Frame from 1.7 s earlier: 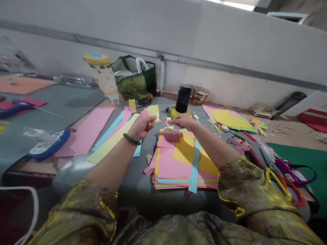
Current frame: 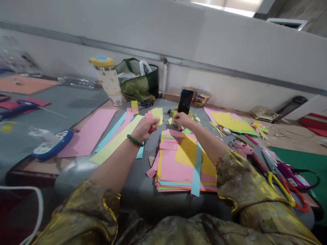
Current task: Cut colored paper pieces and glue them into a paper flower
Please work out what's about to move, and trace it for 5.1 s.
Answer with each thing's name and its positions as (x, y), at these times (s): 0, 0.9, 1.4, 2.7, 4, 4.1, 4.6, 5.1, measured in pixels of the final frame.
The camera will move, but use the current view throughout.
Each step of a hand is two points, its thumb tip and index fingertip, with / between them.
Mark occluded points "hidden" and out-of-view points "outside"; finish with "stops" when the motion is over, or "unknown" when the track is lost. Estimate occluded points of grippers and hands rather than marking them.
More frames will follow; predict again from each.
pink paper strip: (149, 117) (164, 127) (162, 130) (177, 146) stops
pale yellow paper piece: (157, 115) (172, 126) (177, 141) (178, 150) stops
light blue paper strip: (197, 170) (197, 170) (197, 170) (197, 170) (191, 154) (189, 151) (157, 128) (160, 133)
left hand: (164, 120)/(157, 121) (177, 133)/(169, 132) (168, 124)/(172, 125) (176, 138)/(173, 132) (198, 145)/(191, 146) (197, 142)/(189, 142) (164, 125)/(161, 122) (161, 133)/(160, 129)
right hand: (172, 123)/(174, 124) (169, 130)/(177, 131) (174, 140)/(179, 137) outside/(322, 198) (232, 164)/(229, 166) (233, 164)/(229, 166) (219, 169)/(215, 167) (196, 174)/(198, 165)

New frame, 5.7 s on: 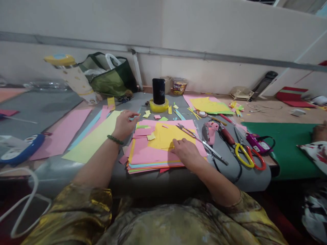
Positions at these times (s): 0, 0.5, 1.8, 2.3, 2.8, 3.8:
left hand: (138, 117)/(139, 116) (145, 120)/(145, 123) (152, 139)/(154, 130) (153, 138)/(154, 134) (134, 115)/(140, 114) (140, 118)/(144, 119)
right hand: (172, 150)/(174, 146) (177, 144)/(178, 145) (194, 135)/(196, 134) (201, 132)/(202, 135) (209, 109)/(208, 110) unknown

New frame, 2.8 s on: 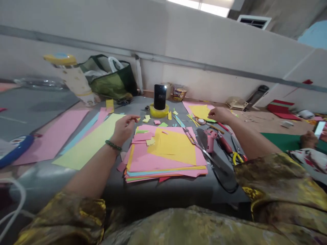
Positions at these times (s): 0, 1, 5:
yellow sheet with drawn circles: (201, 112) hidden (133, 117)
small thread snips: (189, 136) (189, 136) (168, 129)
left hand: (134, 120)/(139, 119) (140, 123)/(143, 124) (158, 132)/(159, 135)

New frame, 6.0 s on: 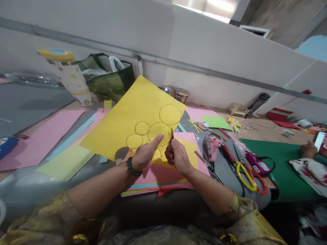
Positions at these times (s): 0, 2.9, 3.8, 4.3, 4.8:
yellow sheet with drawn circles: (135, 121) (141, 114) hidden hidden hidden
left hand: (165, 133)/(164, 135) (164, 141)/(159, 145) unknown
right hand: (173, 137)/(170, 150) (173, 137)/(174, 150) (173, 138)/(175, 151) (173, 139)/(176, 152) (176, 138)/(171, 148)

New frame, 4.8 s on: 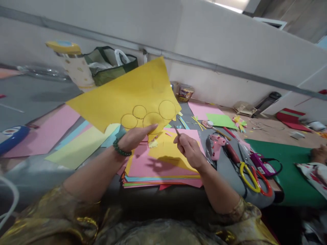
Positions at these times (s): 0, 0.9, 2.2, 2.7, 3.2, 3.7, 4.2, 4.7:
yellow sheet with drawn circles: hidden (152, 109) hidden (160, 111) (162, 113) (163, 113) (166, 119) (172, 123)
small thread snips: (177, 133) (177, 133) (176, 134) (176, 134) (175, 135) (174, 136) (173, 137) (172, 140)
right hand: (179, 134)/(174, 145) (179, 131)/(176, 144) (178, 132)/(176, 146) (179, 132)/(177, 146) (177, 133)/(177, 148) (177, 134)/(177, 148) (175, 136)/(178, 150) (173, 138)/(176, 152)

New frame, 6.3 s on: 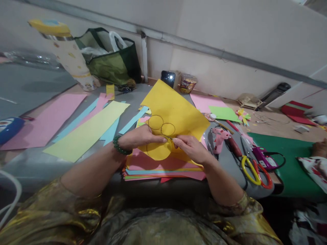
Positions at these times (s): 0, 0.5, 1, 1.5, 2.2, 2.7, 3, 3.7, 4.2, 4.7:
yellow sheet with drawn circles: (173, 114) (174, 116) (174, 115) (177, 115) (177, 121) (165, 126) (165, 127) (171, 131) (170, 125) (170, 125)
small thread snips: (171, 139) (169, 140) (172, 137) (169, 138) (167, 139) (168, 139) (168, 140) (166, 141) (186, 125) (190, 122)
yellow paper circle: (158, 149) (158, 150) (160, 147) (159, 148) (158, 151) (157, 153) (157, 154) (157, 155) (162, 142) (166, 127)
left hand: (170, 141)/(175, 135) (169, 145)/(172, 137) (169, 141)/(169, 140) (167, 144)/(164, 143) (165, 145)/(157, 145) (165, 147)/(170, 143) (164, 148)/(166, 145) (162, 148)/(156, 148) (170, 137)/(160, 137) (175, 130)/(174, 129)
right hand: (171, 139)/(179, 150) (169, 140)/(177, 151) (172, 137)/(176, 148) (171, 139)/(178, 148) (170, 140)/(179, 149) (169, 141)/(178, 148) (168, 142)/(176, 150) (166, 143)/(174, 151) (170, 137)/(183, 137) (172, 131)/(184, 133)

